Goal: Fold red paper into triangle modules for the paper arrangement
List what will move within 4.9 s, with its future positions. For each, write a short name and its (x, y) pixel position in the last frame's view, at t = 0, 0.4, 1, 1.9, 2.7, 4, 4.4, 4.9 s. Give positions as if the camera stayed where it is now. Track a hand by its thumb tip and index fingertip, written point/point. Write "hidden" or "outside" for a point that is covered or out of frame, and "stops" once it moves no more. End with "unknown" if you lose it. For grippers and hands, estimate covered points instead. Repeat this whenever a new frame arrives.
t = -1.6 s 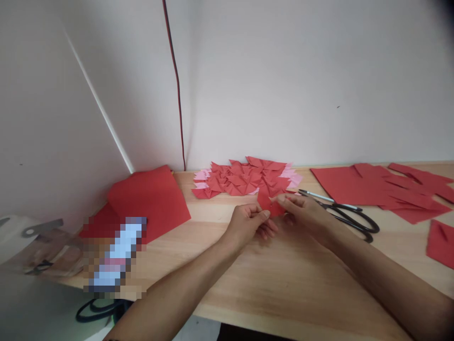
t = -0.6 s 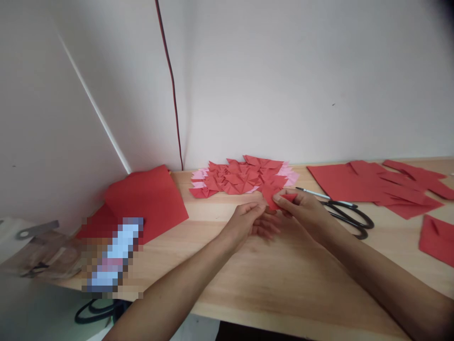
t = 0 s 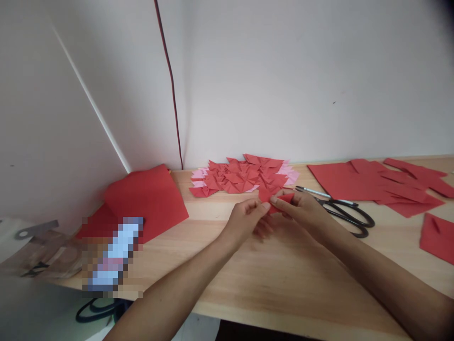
left hand: (270, 202)/(268, 214) (270, 208)/(265, 211) (273, 214)/(269, 219) (268, 214)/(270, 216) (266, 212)/(268, 215) (268, 211)/(270, 215) (268, 210)/(270, 214) (269, 207)/(268, 210)

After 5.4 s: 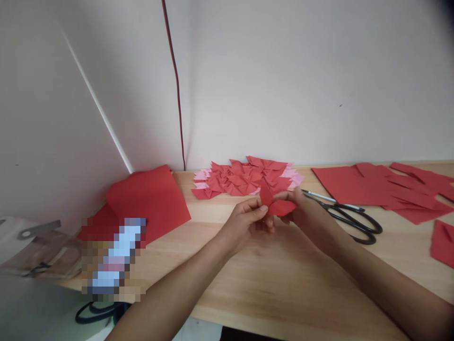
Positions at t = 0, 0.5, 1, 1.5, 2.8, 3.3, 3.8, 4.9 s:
small folded red paper piece: (275, 205) (269, 205) (272, 199) (271, 209) (273, 214) (260, 216) (253, 216) (267, 203)
left hand: (272, 208)/(274, 213) (271, 216)/(266, 225) (268, 211)/(272, 199) (273, 211)/(274, 209) (267, 210)/(265, 203) (263, 205)/(260, 201) (254, 200)/(255, 195) (265, 205)/(263, 198)
right hand: (288, 190)/(276, 208) (272, 210)/(268, 209) (278, 202)/(276, 203) (280, 198)/(274, 199) (276, 205)/(269, 199) (277, 206)/(274, 205) (265, 225)/(262, 224) (282, 201)/(279, 197)

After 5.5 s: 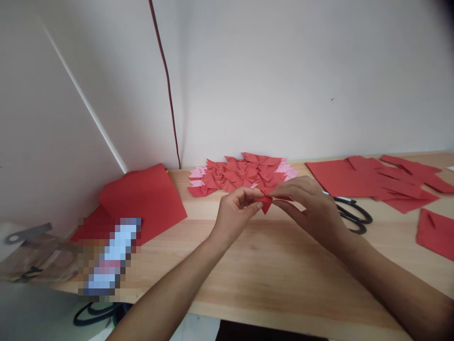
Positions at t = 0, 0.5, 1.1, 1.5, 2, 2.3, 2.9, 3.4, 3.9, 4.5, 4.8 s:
left hand: (265, 204)/(263, 196) (266, 202)/(262, 195) (264, 204)/(264, 197) (264, 204)/(260, 194) (268, 207)/(265, 199) (270, 208)/(265, 200) (267, 204)/(265, 204) (269, 203)/(267, 197) (268, 203)/(267, 205) stops
right hand: (277, 199)/(273, 197) (276, 199)/(273, 198) (276, 199)/(272, 202) (275, 201)/(268, 197) (276, 201)/(270, 205) (274, 202)/(271, 206) (273, 203)/(269, 204) (275, 199)/(272, 201) (273, 202)/(271, 207) (272, 202)/(271, 205) (273, 199)/(271, 203)

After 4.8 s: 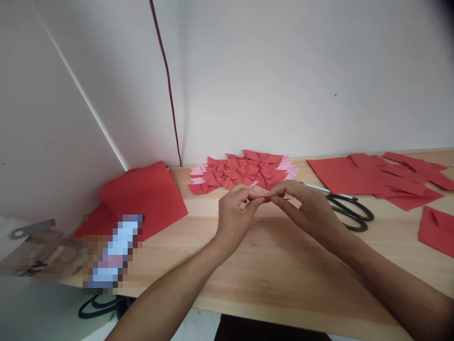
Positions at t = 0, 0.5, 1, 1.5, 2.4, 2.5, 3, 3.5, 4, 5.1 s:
small folded red paper piece: (267, 199) (267, 187) (268, 194) (269, 191) (270, 194) (269, 191) (270, 191) (268, 191) (263, 191) (261, 192)
left hand: (265, 198)/(269, 199) (262, 204)/(270, 205) (269, 209)/(277, 210) (273, 211)/(282, 212) (271, 202)/(271, 202) (269, 199)/(269, 200) (269, 199)/(268, 200) (270, 199)/(261, 194) (266, 198)/(254, 189) (267, 203)/(269, 206)

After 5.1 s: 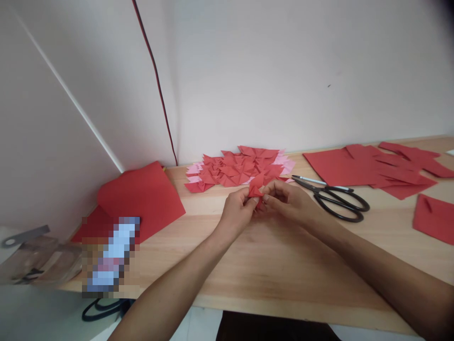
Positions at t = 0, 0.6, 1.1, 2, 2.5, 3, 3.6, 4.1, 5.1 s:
left hand: (263, 198)/(265, 201) (268, 198)/(265, 202) (262, 198)/(263, 202) (262, 202)/(263, 209) (263, 205)/(263, 206) (257, 196)/(257, 201) (263, 198)/(265, 205) (262, 200)/(263, 209) (262, 202)/(264, 211)
right hand: (263, 198)/(265, 201) (263, 195)/(267, 201) (264, 198)/(266, 201) (263, 202)/(266, 204) (262, 201)/(262, 207) (265, 194)/(262, 191) (265, 194)/(266, 197) (266, 196)/(266, 201) (265, 198)/(268, 202)

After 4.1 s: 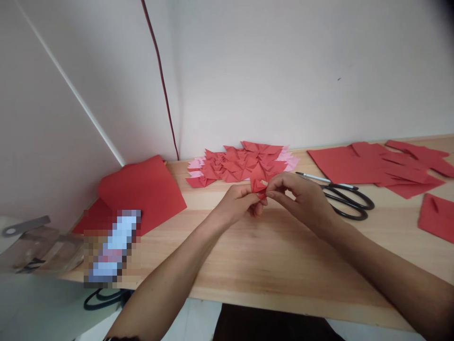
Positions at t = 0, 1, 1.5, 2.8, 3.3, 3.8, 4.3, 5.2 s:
right hand: (269, 191)/(269, 196) (268, 193)/(272, 198) (268, 191)/(270, 195) (267, 198)/(275, 204) (266, 198)/(275, 205) (264, 199)/(275, 207) stops

